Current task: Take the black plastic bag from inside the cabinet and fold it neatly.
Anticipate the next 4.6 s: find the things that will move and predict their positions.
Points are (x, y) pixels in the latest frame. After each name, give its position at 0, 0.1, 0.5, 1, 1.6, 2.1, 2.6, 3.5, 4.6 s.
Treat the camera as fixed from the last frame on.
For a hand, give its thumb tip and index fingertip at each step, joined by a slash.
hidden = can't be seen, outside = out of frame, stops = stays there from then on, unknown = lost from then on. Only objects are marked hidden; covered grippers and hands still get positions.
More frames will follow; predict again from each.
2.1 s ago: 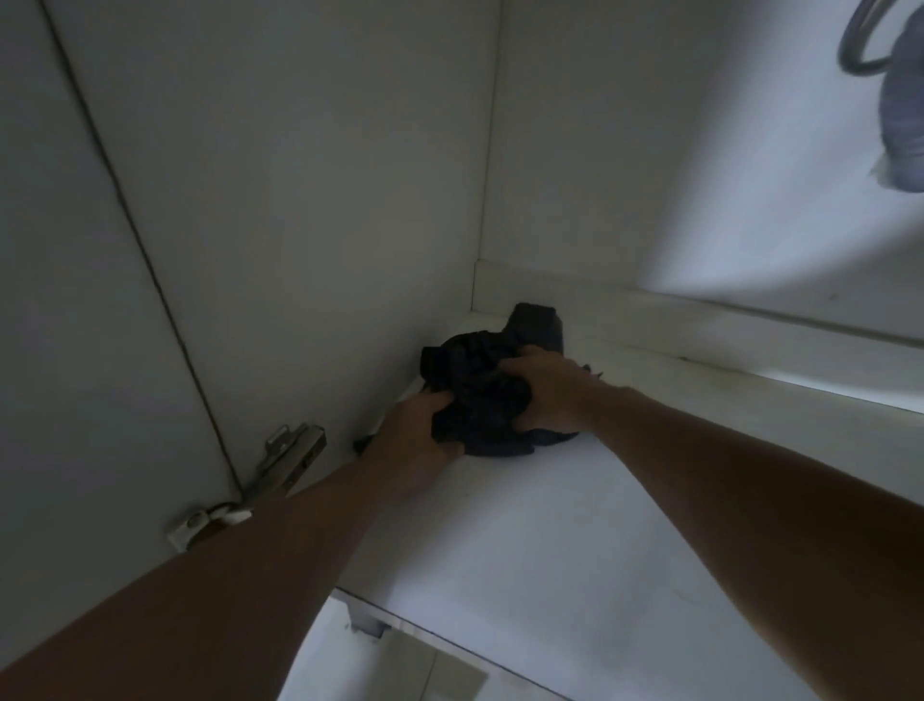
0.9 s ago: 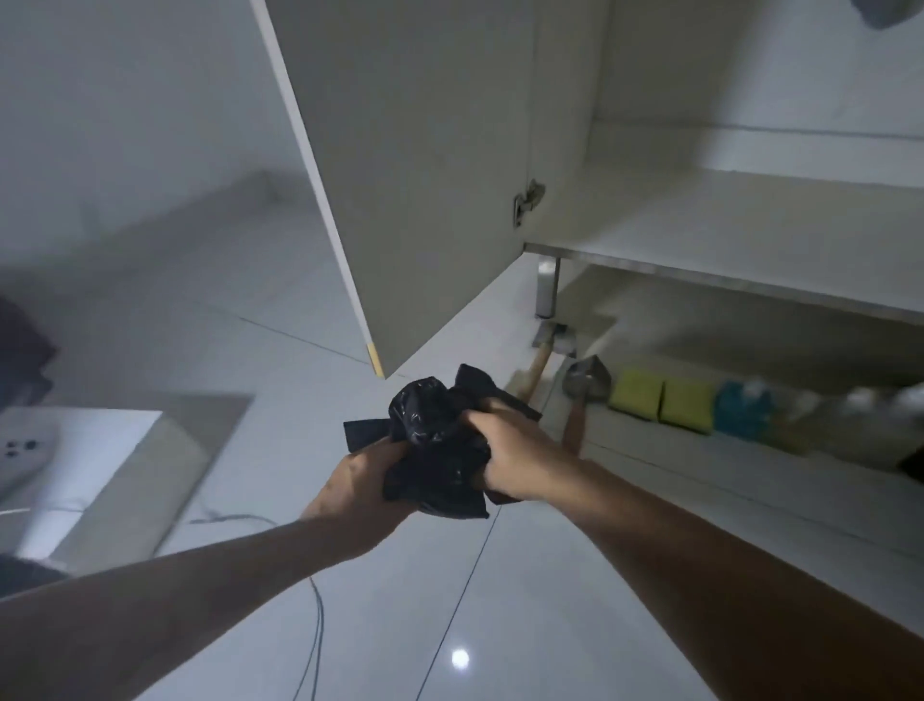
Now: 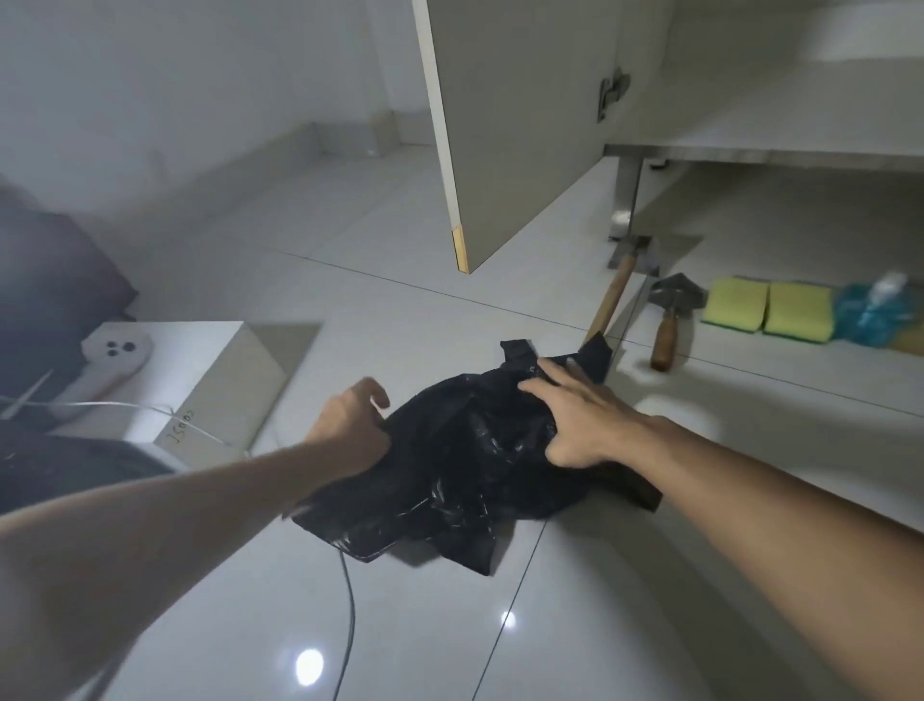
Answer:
black plastic bag: (448, 455) (432, 449) (479, 405) (747, 557) (890, 659) (890, 644) (882, 651) (882, 646) (872, 673)
black plastic bag: (484, 477) (484, 485) (500, 437) (500, 437) (500, 437) (500, 437) (500, 437) (500, 437) (501, 429)
left hand: (374, 435)/(388, 412) (368, 391)/(387, 374) (490, 327)/(497, 280) (642, 517)/(639, 495) (703, 645)/(698, 608) (824, 675)/(790, 572) outside/(810, 666) (831, 556)/(806, 482) (437, 434)/(436, 409)
right hand: (564, 445)/(521, 381) (553, 426)/(526, 367) (587, 273)/(566, 352) (895, 498)/(872, 487) outside outside outside outside (488, 459)/(525, 438)

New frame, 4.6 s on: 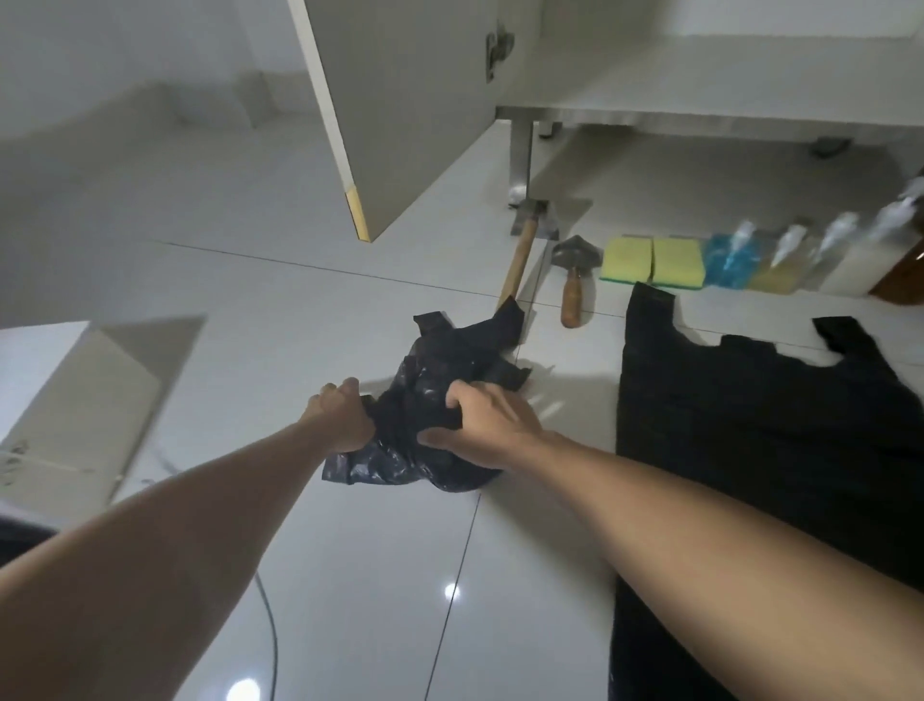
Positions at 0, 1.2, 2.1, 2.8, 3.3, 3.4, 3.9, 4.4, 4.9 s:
black plastic bag: (772, 484) (772, 484) (772, 484) (772, 484) (772, 484) (772, 484) (799, 575) (808, 567) (770, 539)
black plastic bag: (426, 405) (710, 189) (764, 488) (763, 544) (747, 526) (747, 527) (730, 538) (734, 548) (712, 544)
left hand: (357, 420)/(352, 394) outside (664, 631)/(706, 647) (673, 555)/(667, 529) (692, 456)/(655, 455) (711, 448)/(677, 451) (651, 462)/(625, 457) (778, 480)/(756, 420) (698, 423)/(656, 373)
right hand: (416, 436)/(452, 410) outside outside outside outside outside outside (827, 473)/(839, 428) (850, 450)/(870, 418)

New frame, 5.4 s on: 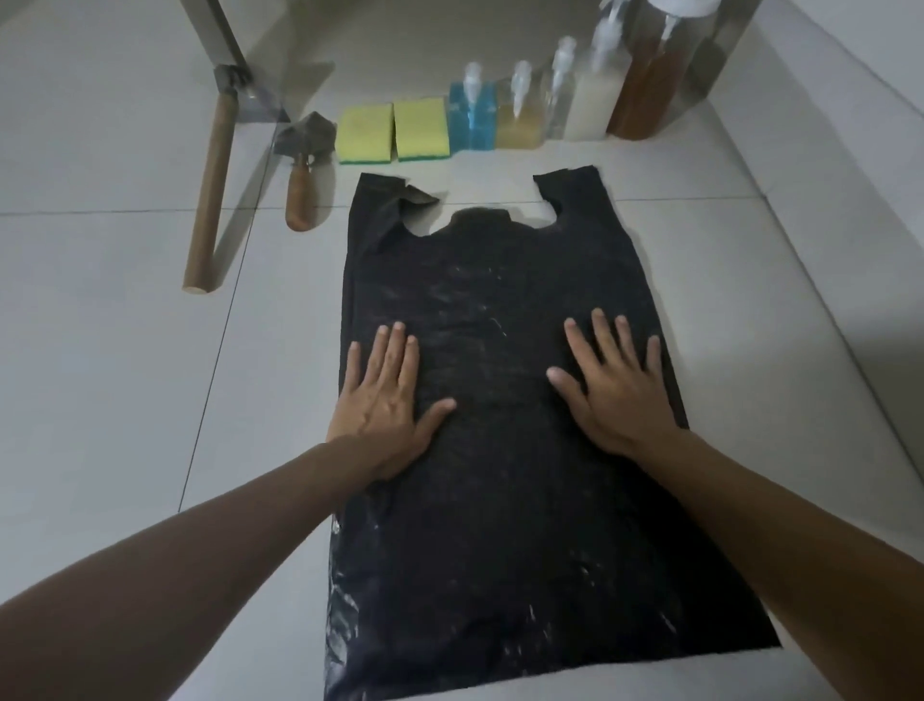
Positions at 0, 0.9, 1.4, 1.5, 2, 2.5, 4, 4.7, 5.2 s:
black plastic bag: (513, 426) (517, 421) (538, 390) (552, 370) (578, 330) (532, 288) (534, 328) (555, 336) (485, 320)
black plastic bag: (513, 426) (520, 437) (541, 407) (556, 384) (585, 333) (536, 287) (537, 327) (556, 332) (483, 314)
left hand: (453, 394)/(410, 331) (331, 554)/(377, 526) (351, 481)/(393, 433) (394, 481)/(410, 411) (400, 369)/(405, 369) (372, 352)/(379, 346) (466, 356)/(447, 299) (539, 342)/(520, 279) (448, 262)/(432, 240)
right hand: (555, 367)/(572, 318) (681, 659)/(643, 595) (720, 495)/(722, 525) (754, 447)/(767, 483) (834, 314)/(750, 297) (656, 404)/(647, 354) (579, 351)/(595, 301) (680, 383)/(699, 380) (554, 252)/(524, 244)

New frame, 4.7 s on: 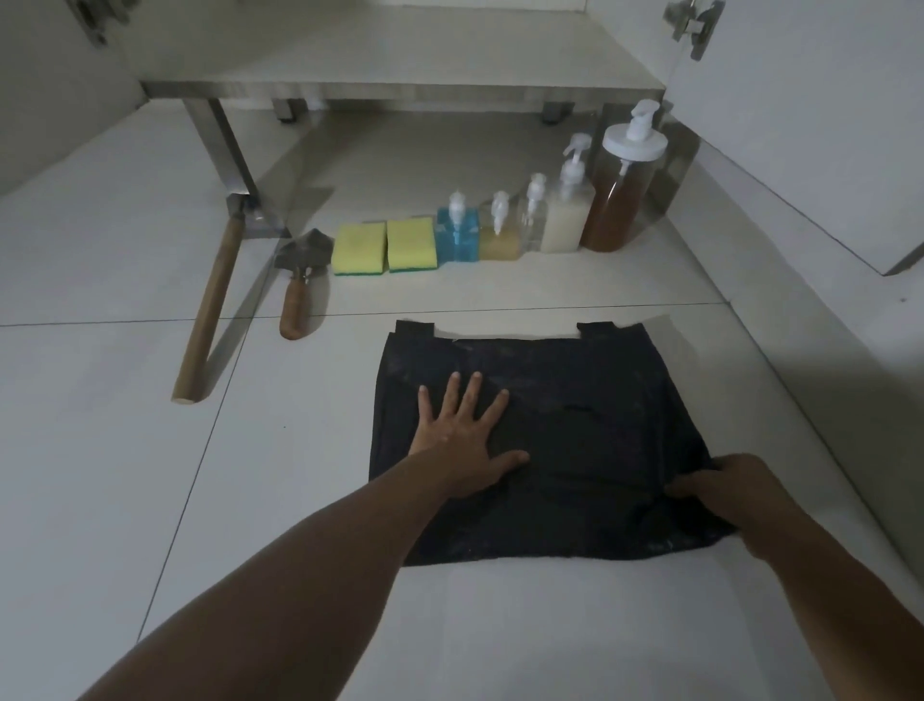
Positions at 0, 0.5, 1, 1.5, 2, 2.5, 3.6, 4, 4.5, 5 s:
black plastic bag: (541, 441) (463, 433) (450, 423) (369, 444) (362, 431) (365, 445) (385, 441) (393, 400) outside outside
black plastic bag: (541, 441) (463, 433) (450, 423) (369, 444) (362, 431) (365, 445) (385, 441) (393, 400) outside outside
left hand: (524, 452)/(504, 387) (432, 378)/(418, 354) (437, 509)/(435, 468) (371, 553)/(350, 484) (373, 517)/(337, 454) (405, 567)/(340, 482) (366, 478)/(304, 464) (365, 443)/(352, 452) outside outside
right hand: (669, 496)/(688, 491) (530, 384)/(502, 374) (583, 435)/(569, 440) (383, 390)/(373, 390) (408, 411)/(397, 400) (408, 380)/(420, 345) (425, 367)/(458, 381) (439, 313)/(441, 318) outside outside

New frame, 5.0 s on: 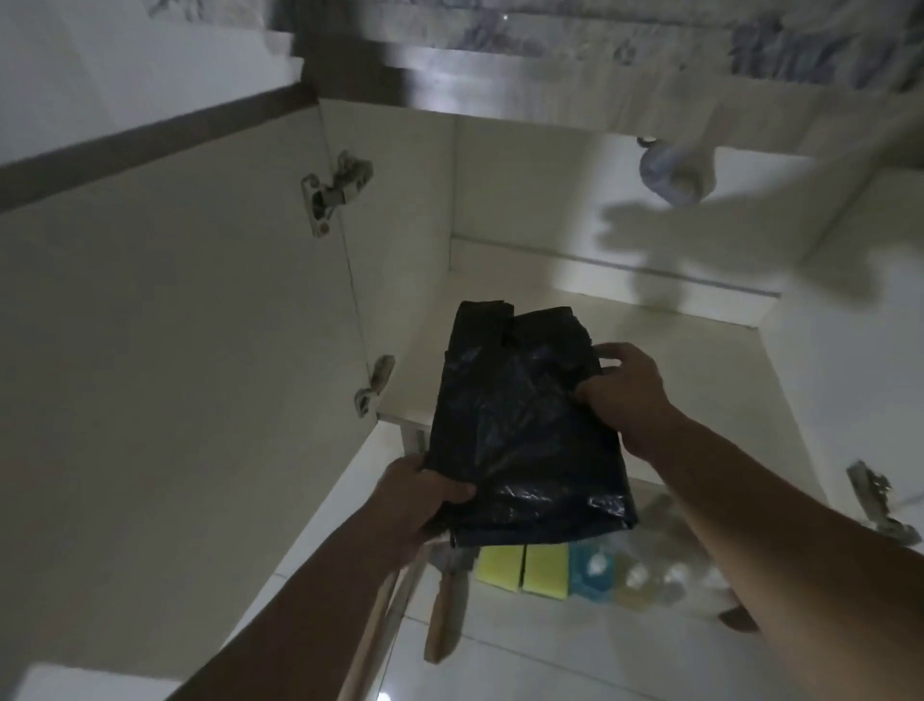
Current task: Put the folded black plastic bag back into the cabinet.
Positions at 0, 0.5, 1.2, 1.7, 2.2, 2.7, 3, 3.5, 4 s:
black plastic bag: (527, 426) (485, 333) (483, 322) (481, 306) (476, 313) stops
black plastic bag: (527, 426) (485, 333) (483, 322) (481, 306) (476, 313) stops
left hand: (475, 495)/(470, 465) (452, 358)/(436, 340) (463, 340)/(452, 318) (456, 334)/(450, 337) (462, 341)/(449, 328) (464, 373)/(456, 353) (455, 371)/(448, 353) (454, 360)/(447, 342) (453, 361)/(441, 348)
right hand: (574, 395)/(586, 355) (522, 320)/(533, 293) (490, 339)/(499, 314) (476, 329)/(486, 308) (488, 326)/(498, 312) (504, 351)/(512, 332) (488, 355)/(484, 338) (499, 352)/(494, 337) (499, 348)/(492, 341)

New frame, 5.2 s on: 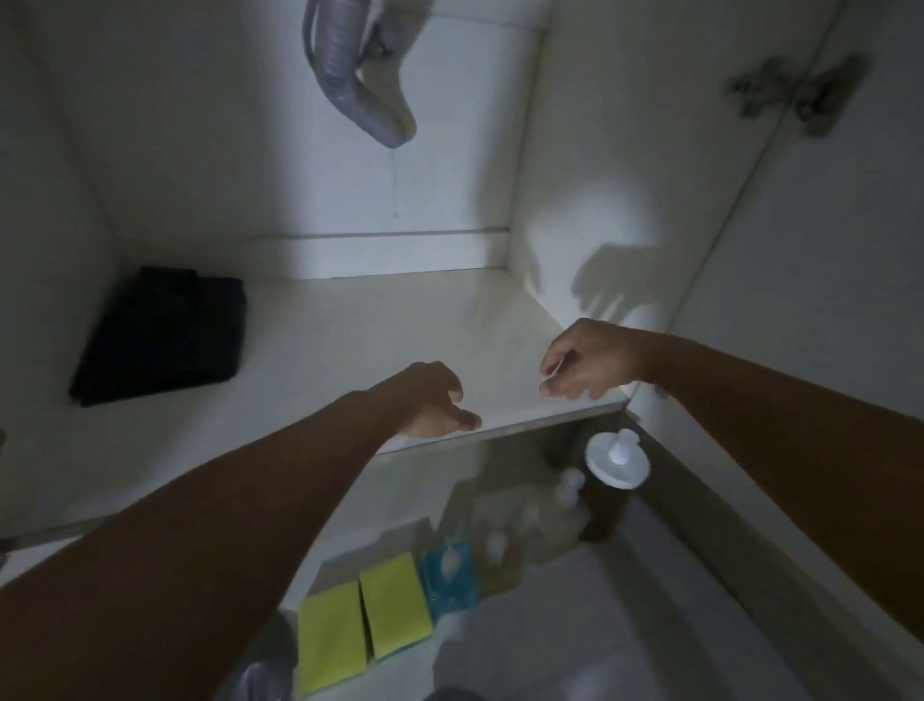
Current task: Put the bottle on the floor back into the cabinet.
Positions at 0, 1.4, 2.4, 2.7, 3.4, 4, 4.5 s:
large pump bottle of amber liquid: (611, 484) (640, 442) (558, 279) (531, 267) (504, 241) stops
left hand: (485, 419)/(462, 393) (607, 421)/(616, 414) (553, 328)/(534, 314) (530, 311)/(514, 299) (514, 296)/(485, 265) (489, 307)/(476, 302) (541, 466)/(524, 452)
right hand: (543, 406)/(537, 388) (635, 458)/(646, 412) (544, 271)/(556, 237) (519, 257)/(532, 231) (498, 223)/(513, 210) (514, 245)/(522, 249) (591, 430)/(575, 425)

